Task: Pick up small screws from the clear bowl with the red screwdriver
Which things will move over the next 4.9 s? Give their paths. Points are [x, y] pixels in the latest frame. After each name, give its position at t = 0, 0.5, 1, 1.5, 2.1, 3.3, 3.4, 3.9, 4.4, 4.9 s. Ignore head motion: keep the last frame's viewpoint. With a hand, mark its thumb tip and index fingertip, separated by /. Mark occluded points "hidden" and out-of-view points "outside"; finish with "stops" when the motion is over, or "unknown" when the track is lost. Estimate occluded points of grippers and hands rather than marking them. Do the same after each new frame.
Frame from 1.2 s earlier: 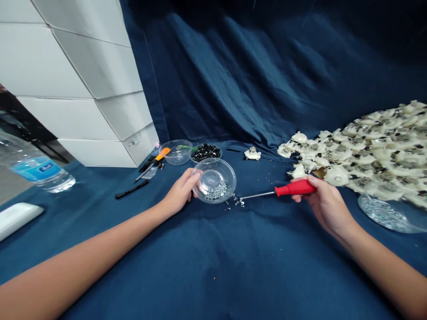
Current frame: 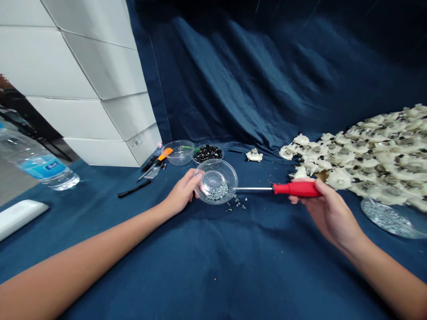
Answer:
red-handled screwdriver: [283, 188] [280, 195] [276, 186] [282, 193] [278, 193] [283, 192] [279, 190] [279, 188] [277, 186] [268, 193]
left hand: [202, 174]/[205, 176] [202, 174]/[205, 176] [202, 174]/[205, 176] [202, 174]/[205, 176] [202, 174]/[205, 176] [199, 170]/[205, 175] [199, 170]/[204, 174] [199, 170]/[204, 174] [200, 170]/[204, 175] [196, 165]/[203, 173]
right hand: [313, 179]/[296, 182] [298, 181]/[287, 188] [304, 180]/[285, 181] [305, 179]/[292, 184] [298, 181]/[288, 186] [308, 179]/[293, 183] [300, 180]/[288, 184] [305, 178]/[289, 182] [308, 183]/[291, 180] [291, 185]/[277, 187]

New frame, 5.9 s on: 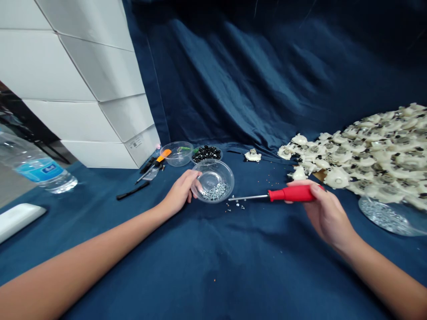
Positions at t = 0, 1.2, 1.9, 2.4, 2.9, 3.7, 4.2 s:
red-handled screwdriver: [278, 196] [276, 195] [279, 193] [281, 190] [279, 187] [275, 192] [276, 186]
right hand: [309, 182]/[292, 185] [305, 181]/[286, 184] [303, 179]/[290, 183] [306, 177]/[290, 182] [309, 180]/[292, 180] [296, 180]/[285, 185] [306, 180]/[287, 180]

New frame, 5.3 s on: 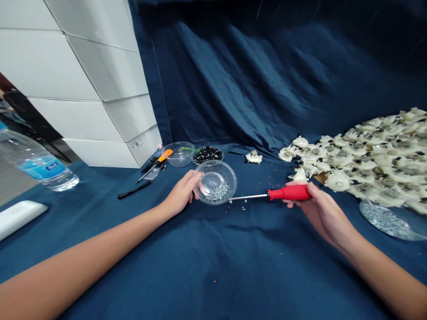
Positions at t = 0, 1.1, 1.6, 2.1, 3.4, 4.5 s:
red-handled screwdriver: [278, 194] [284, 197] [283, 190] [286, 200] [273, 191] [254, 209]
right hand: [306, 182]/[287, 185] [305, 181]/[295, 186] [312, 179]/[291, 183] [309, 180]/[295, 186] [299, 185]/[284, 185] [266, 220]/[271, 224]

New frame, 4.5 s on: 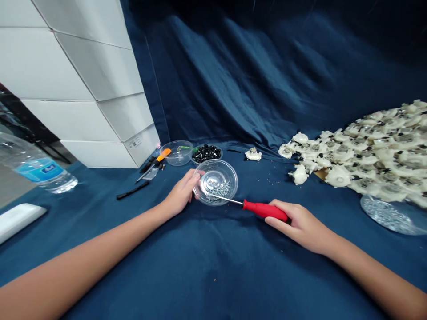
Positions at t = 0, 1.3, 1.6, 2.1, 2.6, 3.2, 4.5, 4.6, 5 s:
clear plastic bowl: [216, 182] [217, 182] [218, 190] stops
red-handled screwdriver: [254, 207] [262, 198] [272, 191] [263, 206] [263, 199] [264, 203] [249, 212] [250, 209] [262, 200]
pile of small silver screws: [218, 191] [218, 192] [219, 197] [218, 198] [218, 198] [219, 199] [216, 205] stops
left hand: [200, 173]/[205, 175] [200, 174]/[205, 176] [202, 182]/[208, 177] [204, 193]/[206, 168] [207, 199]/[213, 171] [215, 222]/[215, 172] [219, 228]/[217, 172] stops
right hand: [266, 218]/[270, 222] [277, 208]/[277, 209] [288, 204]/[289, 203] [279, 212]/[283, 214] [280, 208]/[279, 202] [279, 214]/[271, 195] [263, 227]/[252, 203] [264, 226]/[253, 202] [275, 213]/[267, 196]

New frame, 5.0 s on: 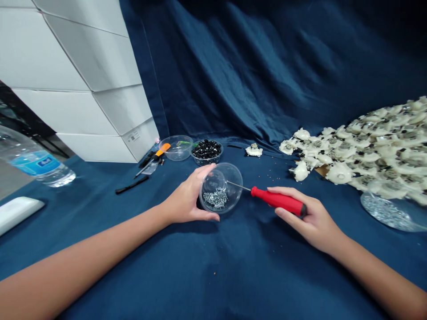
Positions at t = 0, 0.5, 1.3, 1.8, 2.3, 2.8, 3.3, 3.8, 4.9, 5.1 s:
red-handled screwdriver: [263, 196] [266, 208] [251, 211] [253, 198] [264, 204] [255, 209] [250, 210] [257, 198] [252, 205] [251, 206]
right hand: [275, 209]/[268, 192] [281, 217]/[271, 204] [263, 229]/[252, 206] [265, 217]/[256, 195] [279, 214]/[272, 201] [270, 218]/[261, 206] [265, 224]/[254, 205] [272, 211]/[264, 193] [269, 211]/[257, 197] [267, 216]/[255, 197]

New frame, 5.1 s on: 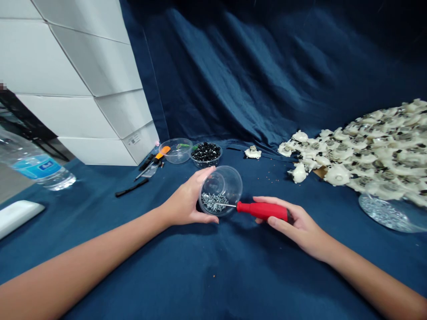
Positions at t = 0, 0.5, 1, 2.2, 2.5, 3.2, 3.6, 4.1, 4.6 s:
red-handled screwdriver: [249, 208] [247, 206] [260, 195] [255, 211] [252, 216] [264, 202] [260, 211] [256, 209] [261, 202]
right hand: [265, 218]/[253, 199] [262, 222]/[251, 199] [275, 210]/[268, 191] [272, 223]/[261, 206] [262, 230]/[252, 209] [277, 212]/[271, 197] [271, 220]/[264, 206] [267, 220]/[260, 202] [275, 213]/[268, 196]

